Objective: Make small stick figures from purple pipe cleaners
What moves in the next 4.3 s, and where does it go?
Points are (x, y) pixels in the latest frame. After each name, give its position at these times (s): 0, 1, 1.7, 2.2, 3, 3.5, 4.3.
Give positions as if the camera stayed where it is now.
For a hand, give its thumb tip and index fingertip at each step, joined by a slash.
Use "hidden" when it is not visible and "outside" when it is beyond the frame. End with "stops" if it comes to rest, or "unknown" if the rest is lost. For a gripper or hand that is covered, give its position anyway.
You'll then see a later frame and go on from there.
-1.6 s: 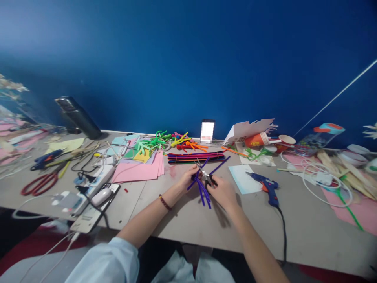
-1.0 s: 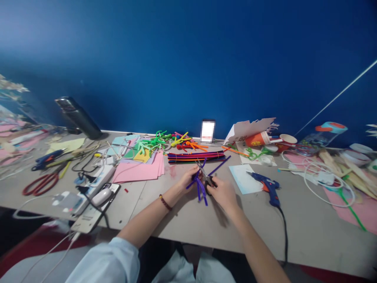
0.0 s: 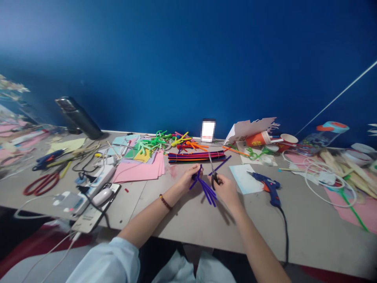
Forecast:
purple pipe cleaner stick figure: (201, 182) (199, 179) (200, 189) (205, 180) (199, 176) stops
small black-handled scissors: (214, 175) (209, 183) (208, 186) stops
left hand: (202, 168)/(201, 171) (198, 163)/(197, 162) (200, 163)/(204, 167) (206, 171)/(205, 172) (207, 170)/(208, 176) (208, 174)/(208, 175) (207, 173)/(206, 176)
right hand: (208, 177)/(213, 185) (211, 185)/(208, 184) (208, 180)/(207, 183) (219, 175)/(216, 176) (215, 176)/(211, 173) (212, 178)/(208, 176) (211, 178)/(208, 176)

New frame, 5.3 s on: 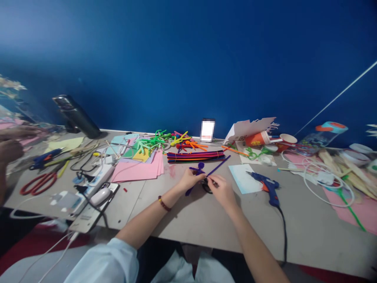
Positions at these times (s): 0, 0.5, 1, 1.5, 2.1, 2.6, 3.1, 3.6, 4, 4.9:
purple pipe cleaner stick figure: (197, 175) (198, 175) (200, 174) (204, 174) (205, 176) (204, 175) (205, 175) (211, 178) stops
left hand: (208, 175)/(205, 176) (209, 175)/(207, 177) (209, 174)/(208, 177) (206, 170)/(205, 171) (208, 172)/(206, 175) (207, 171)/(206, 172) (207, 171)/(205, 172) (210, 175)/(210, 172) (210, 174)/(208, 174) (203, 167)/(206, 173)
right hand: (210, 178)/(206, 179) (209, 177)/(206, 181) (212, 175)/(211, 178) (212, 176)/(209, 171) (211, 178)/(206, 175) (211, 176)/(209, 170) (210, 176)/(211, 169) (213, 173)/(212, 174) (211, 174)/(211, 174) (213, 174)/(214, 176)

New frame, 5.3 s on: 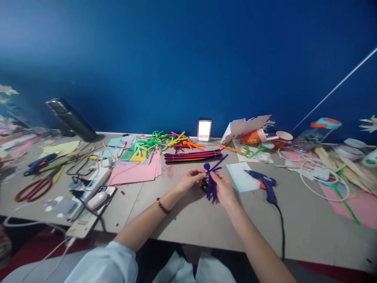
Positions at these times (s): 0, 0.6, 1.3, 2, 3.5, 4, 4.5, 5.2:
purple pipe cleaner stick figure: (210, 179) (208, 179) (206, 179) (203, 176) (200, 173) stops

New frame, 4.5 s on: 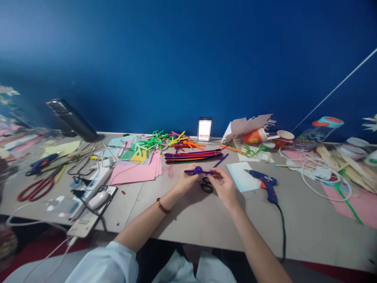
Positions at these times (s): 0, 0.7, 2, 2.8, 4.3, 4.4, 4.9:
purple pipe cleaner stick figure: (199, 171) (197, 172) (204, 176) (209, 177) (200, 173) (199, 173) (184, 166)
left hand: (205, 174)/(202, 174) (204, 173)/(202, 173) (204, 171)/(203, 172) (204, 172)/(204, 173) (201, 170)/(202, 171) (198, 168)/(199, 171) (185, 160)/(185, 162)
right hand: (209, 175)/(210, 169) (211, 176)/(209, 175) (208, 174)/(203, 176) (208, 175)/(205, 179) (203, 176)/(201, 185) (203, 176)/(202, 183) (196, 141)/(192, 142)

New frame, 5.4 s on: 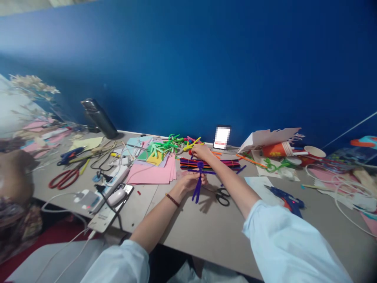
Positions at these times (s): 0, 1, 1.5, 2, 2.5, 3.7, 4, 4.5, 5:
purple pipe cleaner stick figure: (200, 178) (203, 170) (203, 168) (202, 168) (201, 166) (206, 169) (218, 178) (220, 181) hidden
left hand: (202, 174)/(202, 177) (205, 166)/(205, 167) (205, 166)/(203, 164) (203, 164)/(204, 165) (202, 163)/(200, 168) (207, 167)/(204, 171) (215, 179)/(214, 182) (217, 184)/(215, 189) (212, 177)/(214, 180)
right hand: (194, 153)/(192, 155) (213, 161)/(214, 162) (211, 163)/(211, 164) (212, 163)/(212, 164) (210, 166)/(208, 166) (209, 168)/(208, 168) (214, 172)/(213, 173) (219, 176)/(218, 179) (214, 169)/(209, 170)

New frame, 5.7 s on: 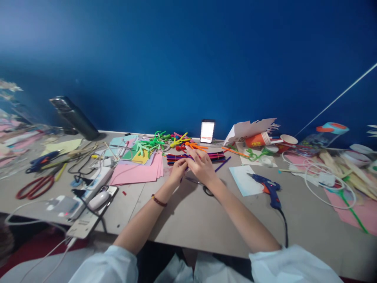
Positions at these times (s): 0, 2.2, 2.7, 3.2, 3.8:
purple pipe cleaner stick figure: hidden (186, 157) (184, 160) (186, 159) (206, 175)
right hand: (189, 162)/(185, 161) (194, 156)/(192, 157) (192, 158)/(191, 160) (189, 159)/(189, 160) (204, 172)/(204, 173)

